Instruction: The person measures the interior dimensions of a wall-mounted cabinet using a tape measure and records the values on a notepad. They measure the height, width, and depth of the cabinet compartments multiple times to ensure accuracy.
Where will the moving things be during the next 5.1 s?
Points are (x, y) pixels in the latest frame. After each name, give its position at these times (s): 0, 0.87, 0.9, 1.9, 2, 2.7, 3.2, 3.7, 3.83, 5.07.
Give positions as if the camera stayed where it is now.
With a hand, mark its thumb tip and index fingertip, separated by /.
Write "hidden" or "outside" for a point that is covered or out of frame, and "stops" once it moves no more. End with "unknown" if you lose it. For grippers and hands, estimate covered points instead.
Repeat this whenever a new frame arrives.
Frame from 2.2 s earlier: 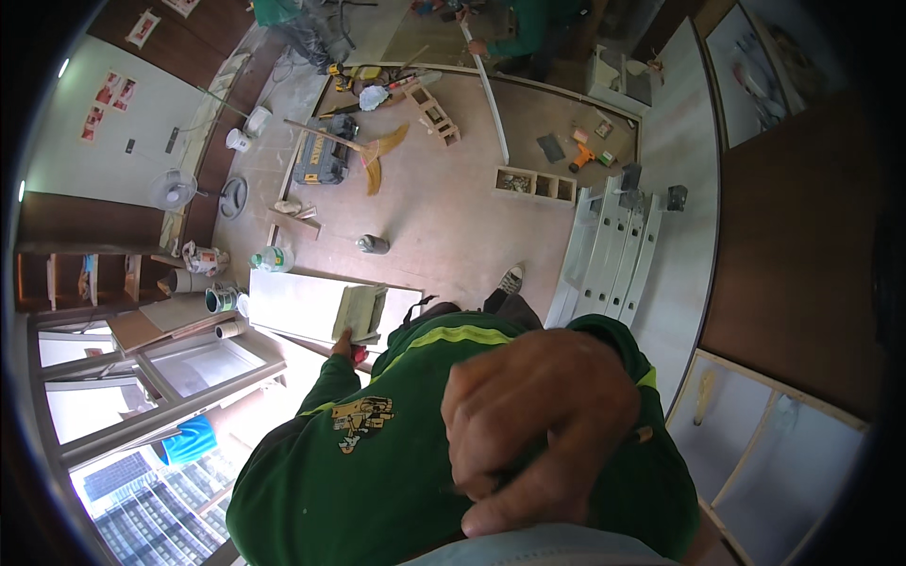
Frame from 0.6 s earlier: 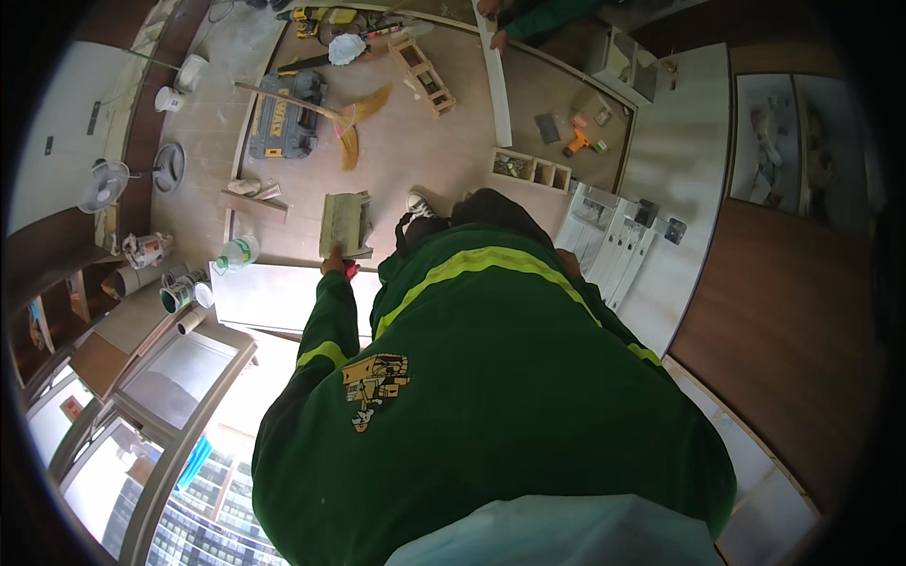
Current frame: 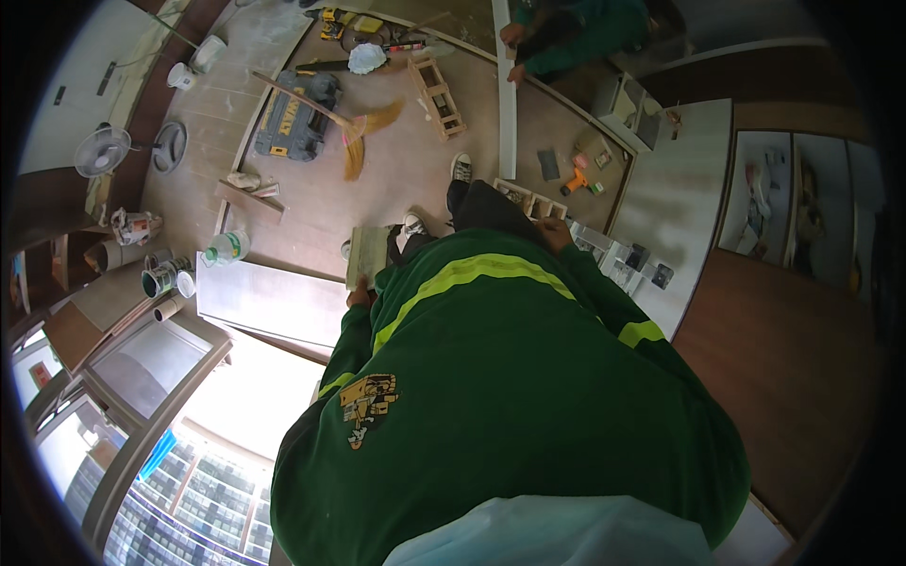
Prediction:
paint-stained wooden block: (368, 256) (389, 144) (390, 139) (358, 79) (348, 64) (363, 46) (357, 38) outside outside outside
left hand: (372, 274)/(362, 288) (375, 159)/(363, 178) (374, 153)/(363, 172) (348, 84)/(343, 106) (337, 67)/(334, 85) (356, 48)/(348, 70) (354, 39)/(343, 63) outside/(335, 0) outside outside
right hand: (536, 220)/(537, 225) (552, 158)/(549, 163) (551, 154)/(549, 159) (520, 52)/(522, 61) (508, 34)/(510, 43) (520, 19)/(519, 26) (545, 36)/(545, 44) (516, 57)/(507, 66) (513, 64)/(503, 71) (617, 201)/(616, 208)

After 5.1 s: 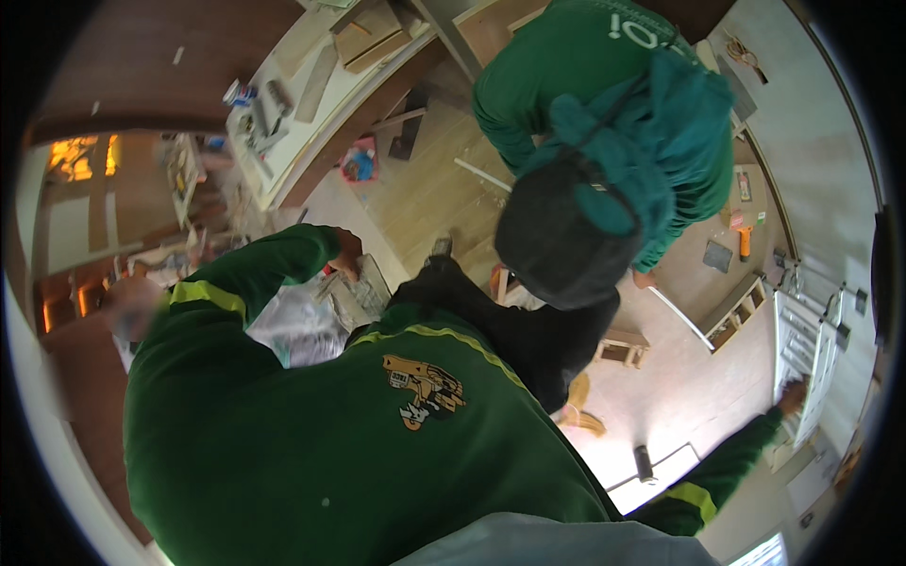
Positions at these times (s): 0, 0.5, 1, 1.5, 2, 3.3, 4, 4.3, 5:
paint-stained wooden block: (361, 293) (359, 245) (342, 262) (328, 274) (336, 293) (323, 268) (377, 265) (374, 266) (366, 270)
left hand: (355, 280)/(346, 267) (342, 253)/(346, 259) (325, 272)/(332, 271) (311, 284)/(318, 285) (321, 304)/(325, 310) (307, 281)/(315, 283) (353, 252)/(353, 242) (353, 261)/(355, 249) (347, 272)/(346, 263)
right hand: (806, 384)/(807, 373) (611, 409)/(599, 403) (567, 315)/(560, 320) (537, 355)/(527, 361) (486, 336)/(479, 341) (399, 269)/(402, 268) (427, 362)/(423, 366) (438, 384)/(436, 380) (511, 366)/(516, 367)

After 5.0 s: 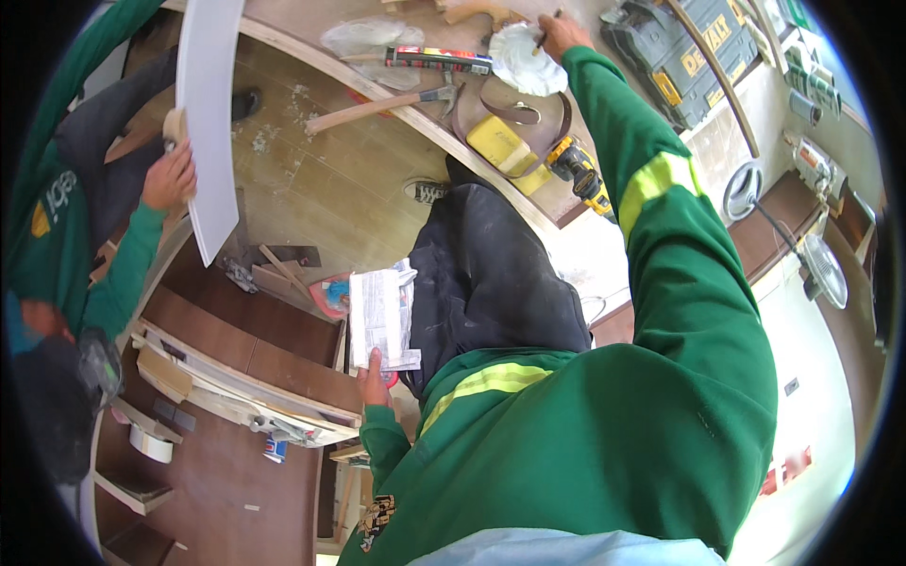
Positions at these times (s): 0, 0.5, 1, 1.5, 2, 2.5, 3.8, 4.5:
paint-stained wooden block: (382, 317) (391, 308) (351, 289) (359, 306) (346, 314) (335, 359) (366, 351) (371, 368)
crumpled white paper plate: (527, 59) (578, 84) (529, 240) (585, 232) (487, 205) (377, 236) hidden (291, 292)
hand saw with wooden handle: (478, 13) (478, 13) (478, 13) (478, 13) (478, 13) (478, 13) (521, 48) (376, 410)
left hand: (376, 353)/(375, 346) (381, 343)/(384, 334) (348, 328)/(345, 320) (348, 342)/(342, 328) (340, 349)/(338, 340) (328, 384)/(332, 378) (363, 382)/(361, 376) (380, 392)/(387, 391)
right hand: (543, 37)/(545, 27) (602, 62)/(608, 59) (509, 237)/(517, 205) (604, 210)/(594, 187) (501, 192)/(502, 188) (377, 220)/(376, 217) (525, 38)/(534, 27) (472, 326)/(425, 287)

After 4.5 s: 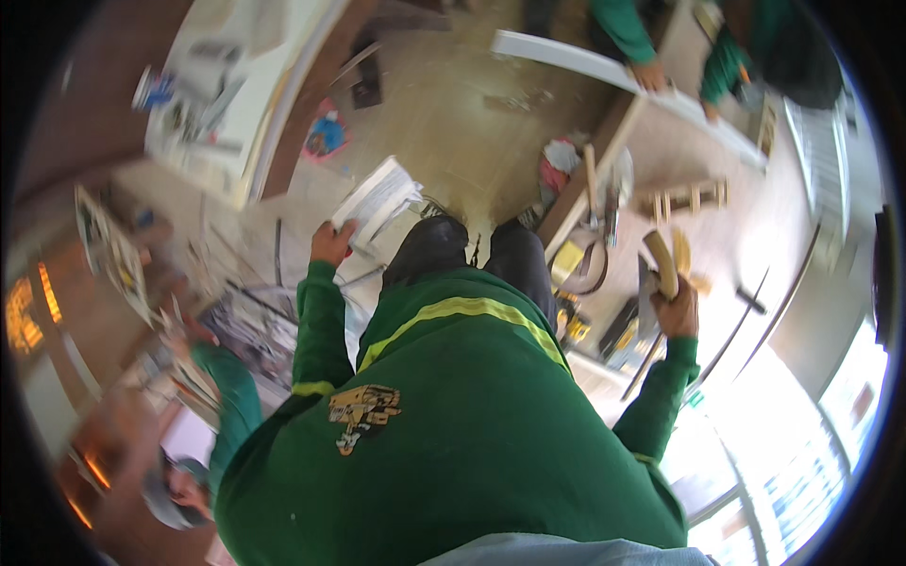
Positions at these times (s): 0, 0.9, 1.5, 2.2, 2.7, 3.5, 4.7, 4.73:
paint-stained wooden block: (379, 205) (352, 309) hidden hidden hidden (371, 290) (305, 249) (304, 250)
hand saw with wooden handle: (657, 276) (253, 237) (187, 262) (155, 252) (130, 258) (142, 239) (123, 250) (123, 248)
left hand: (354, 223)/(342, 229) (351, 328)/(360, 340) (454, 303)/(466, 308) (452, 276)/(468, 281) (429, 292)/(446, 295) (368, 291)/(390, 296) (302, 244)/(316, 246) (302, 244)/(316, 246)
right hand: (660, 296)/(658, 273) (276, 231)/(263, 220) (198, 246)/(198, 241) (157, 240)/(158, 232) (126, 242)/(123, 233) (140, 230)/(138, 224) (122, 244)/(121, 237) (122, 242)/(121, 236)

